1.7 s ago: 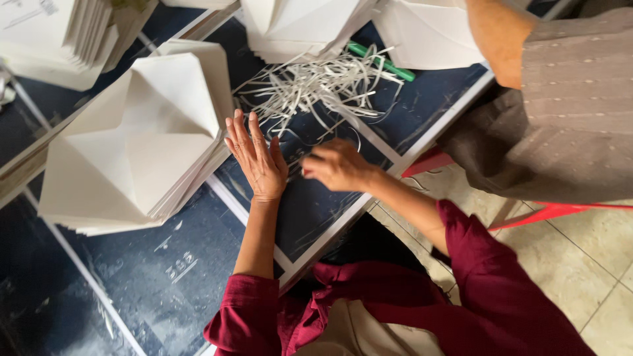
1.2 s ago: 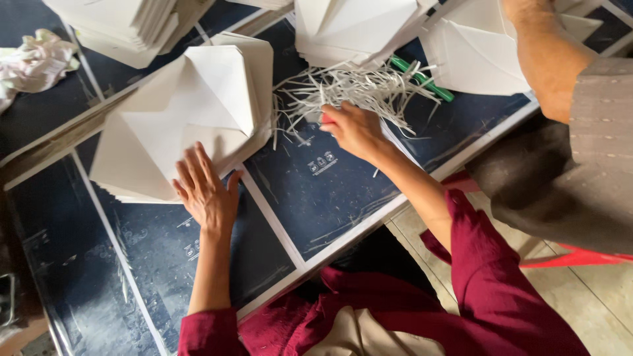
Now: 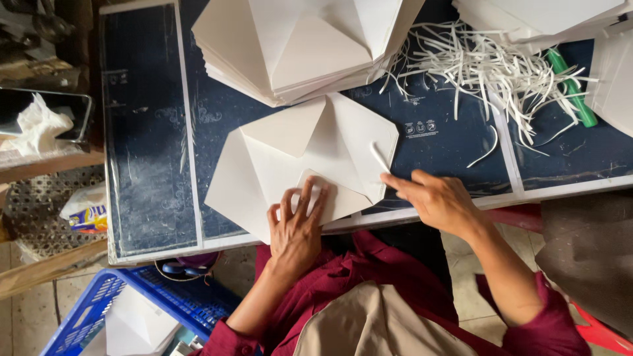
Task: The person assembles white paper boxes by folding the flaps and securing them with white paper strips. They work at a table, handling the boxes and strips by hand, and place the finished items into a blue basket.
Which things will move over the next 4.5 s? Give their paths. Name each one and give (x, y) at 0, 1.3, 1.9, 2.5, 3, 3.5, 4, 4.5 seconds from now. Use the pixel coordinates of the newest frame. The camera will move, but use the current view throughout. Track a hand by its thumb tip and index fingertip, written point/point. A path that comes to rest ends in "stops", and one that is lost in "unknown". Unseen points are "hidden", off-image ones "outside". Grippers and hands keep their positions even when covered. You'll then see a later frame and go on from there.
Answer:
white paper envelope: (305, 166) (322, 172) hidden hidden hidden hidden hidden hidden
white paper envelope: (302, 18) (302, 18) (328, 156) (314, 179) (316, 174) (304, 159) (302, 160) (307, 166)
small red cutter: hidden hidden hidden (364, 106) (365, 105) (369, 112) (373, 119) (377, 126)
left hand: (315, 230)/(328, 194) (334, 179)/(333, 158) (306, 227)/(343, 190) (319, 241)/(342, 213) (367, 234)/(344, 207) (336, 206)/(322, 161) (333, 207)/(314, 154) (343, 221)/(326, 165)
right hand: (403, 197)/(383, 180) (373, 160)/(361, 140) (400, 149)/(394, 129) (382, 129)/(371, 109) (377, 128)/(370, 112) (398, 206)/(378, 196) (401, 168)/(388, 160) (393, 139)/(395, 131)

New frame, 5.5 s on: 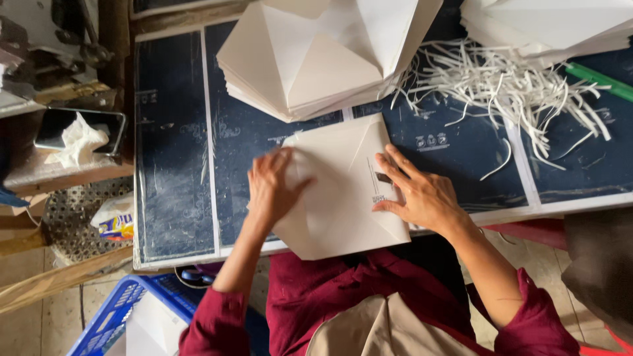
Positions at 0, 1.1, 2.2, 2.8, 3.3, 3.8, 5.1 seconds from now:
stack of white envelope blanks: (324, 57) (280, 64) (258, 73) stops
white paper envelope: (318, 30) (278, 38) (331, 191) (325, 190) (311, 182) (315, 179) hidden
white paper envelope: hidden hidden (258, 53) (258, 53) (258, 53) (258, 53) (318, 164)
small red cutter: (384, 178) (384, 179) hidden hidden hidden (389, 203) hidden
left hand: (312, 187)/(287, 147) (200, 64)/(186, 58) (333, 248)/(355, 216) (327, 246)/(348, 217) (330, 252)/(333, 210) (343, 237)/(326, 191) (307, 223)/(339, 189)
right hand: (374, 215)/(374, 163) (371, 215)/(373, 164) (426, 159)/(423, 134) (392, 161)/(382, 134) (399, 193)/(377, 181) (408, 212)/(382, 202) (396, 182)/(397, 174)

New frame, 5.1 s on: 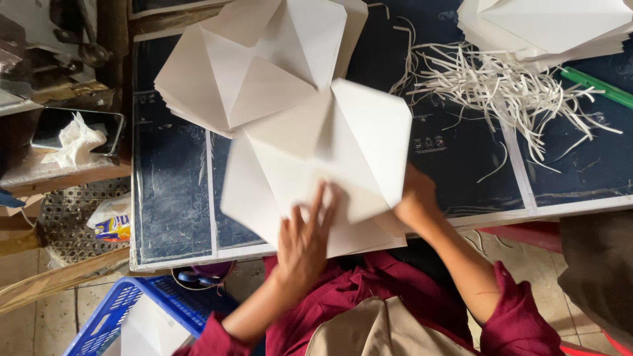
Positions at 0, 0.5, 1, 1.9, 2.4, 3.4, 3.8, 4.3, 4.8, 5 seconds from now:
white paper envelope: (316, 166) (324, 197) (315, 181) (335, 185) (334, 197) hidden hidden hidden hidden hidden
white paper envelope: (255, 53) (255, 53) (255, 53) (255, 53) (261, 63) (318, 195) (314, 181) (325, 190) (319, 193) (321, 193)
left hand: (306, 225)/(337, 192) (322, 255)/(349, 228) (312, 243)/(332, 215) (360, 244)/(345, 191) (287, 129)/(280, 87) (319, 251)/(344, 215) (308, 236)/(335, 203) (347, 260)/(343, 208) (321, 201)/(315, 159) (291, 142)/(275, 85)
right hand: (395, 185)/(396, 177) (383, 155)/(370, 130) (419, 231)/(385, 222) (403, 172)/(396, 158) (383, 183)/(367, 158) (394, 169)/(379, 150) (421, 230)/(391, 223) (454, 174)/(444, 153) (371, 194)/(353, 168) (369, 192)/(351, 169)

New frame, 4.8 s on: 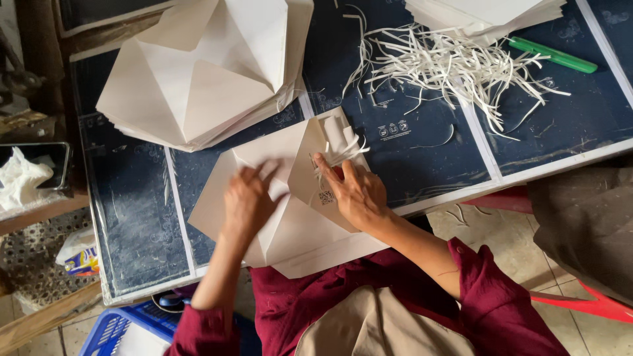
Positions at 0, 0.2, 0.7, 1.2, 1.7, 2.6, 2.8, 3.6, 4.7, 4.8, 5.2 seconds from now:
white paper envelope: (196, 59) (198, 68) (198, 63) (285, 185) (290, 199) (275, 184) (275, 183) (285, 196) (277, 186) stops
small red cutter: hidden hidden hidden hidden hidden hidden (378, 209) hidden (380, 129) (388, 102) (323, 94)
left hand: (293, 202)/(279, 160) (254, 146)/(226, 89) (252, 132)/(206, 74) (293, 243)/(310, 203) (314, 249)/(337, 221) (289, 239)/(312, 211) (289, 236)/(312, 211) (316, 234)/(296, 195) (314, 224)/(291, 185) stops
right hand: (341, 187)/(319, 164) (339, 185)/(317, 165) (339, 186)/(316, 167) (354, 166)/(344, 149) (343, 142)/(330, 122) (381, 210)/(351, 204) (386, 221)/(358, 216) (420, 111)/(439, 71) (364, 145)/(368, 150) (361, 114)/(369, 110) (316, 108)/(315, 90)

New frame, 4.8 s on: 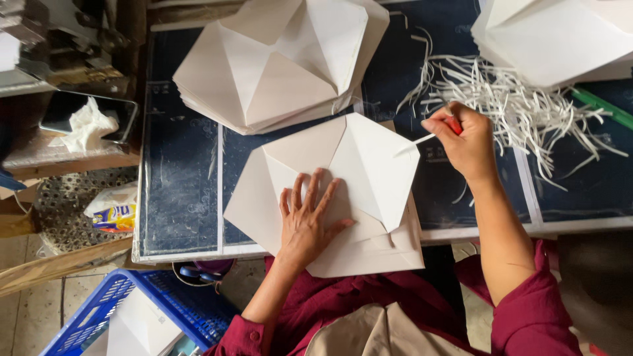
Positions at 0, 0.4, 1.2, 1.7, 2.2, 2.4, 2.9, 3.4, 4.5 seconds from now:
white paper envelope: (324, 186) (324, 184) (340, 192) (333, 194) (358, 205) (359, 203) (343, 196) (344, 199) hidden
white paper envelope: (271, 49) (271, 49) (271, 49) (271, 49) (271, 49) (271, 49) (271, 49) (309, 94) (322, 189)
small red cutter: (451, 125) (382, 106) (453, 170) (372, 194) (414, 209) (409, 203) (381, 190) (381, 189) hidden
left hand: (352, 228)/(338, 184) (353, 229)/(339, 184) (370, 250)/(362, 201) (350, 235)/(332, 182) (332, 214)/(310, 170) (339, 203)/(317, 168) (346, 209)/(335, 160) (303, 156)/(324, 122) (335, 253)/(363, 225)
right hand: (421, 131)/(431, 129) (372, 118)/(375, 100) (432, 180)/(433, 156) (365, 218)/(364, 178) (399, 240)/(416, 191) (393, 227)/(412, 180) (369, 220)/(379, 170) (369, 217)/(382, 173) (393, 177)/(377, 158)

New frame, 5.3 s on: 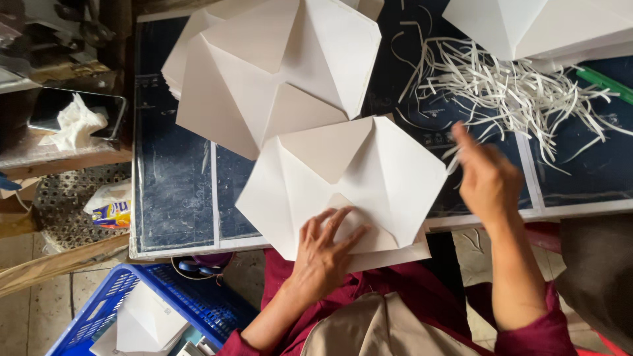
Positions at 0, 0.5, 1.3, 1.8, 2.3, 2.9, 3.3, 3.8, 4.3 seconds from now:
white paper envelope: (336, 188) (330, 194) (331, 200) (325, 196) (334, 194) hidden hidden hidden hidden
white paper envelope: (279, 79) (279, 79) (279, 79) (279, 79) (291, 81) (329, 191) (329, 188) (321, 186) (310, 173)
left hand: (353, 253)/(365, 228) (363, 234)/(340, 193) (365, 210)/(339, 162) (358, 205)/(337, 164) (298, 121)/(283, 120) (326, 228)/(324, 207) (329, 228)/(323, 198) (324, 232)/(332, 198) (319, 210)/(318, 173)
right hand: (461, 162)/(448, 138) (378, 186)/(365, 161) (382, 172)/(372, 146) (372, 186)/(357, 165) (378, 208)/(357, 186) (397, 188)/(389, 177) (430, 146)/(424, 114) (396, 137)/(385, 117) (407, 228)/(386, 215)

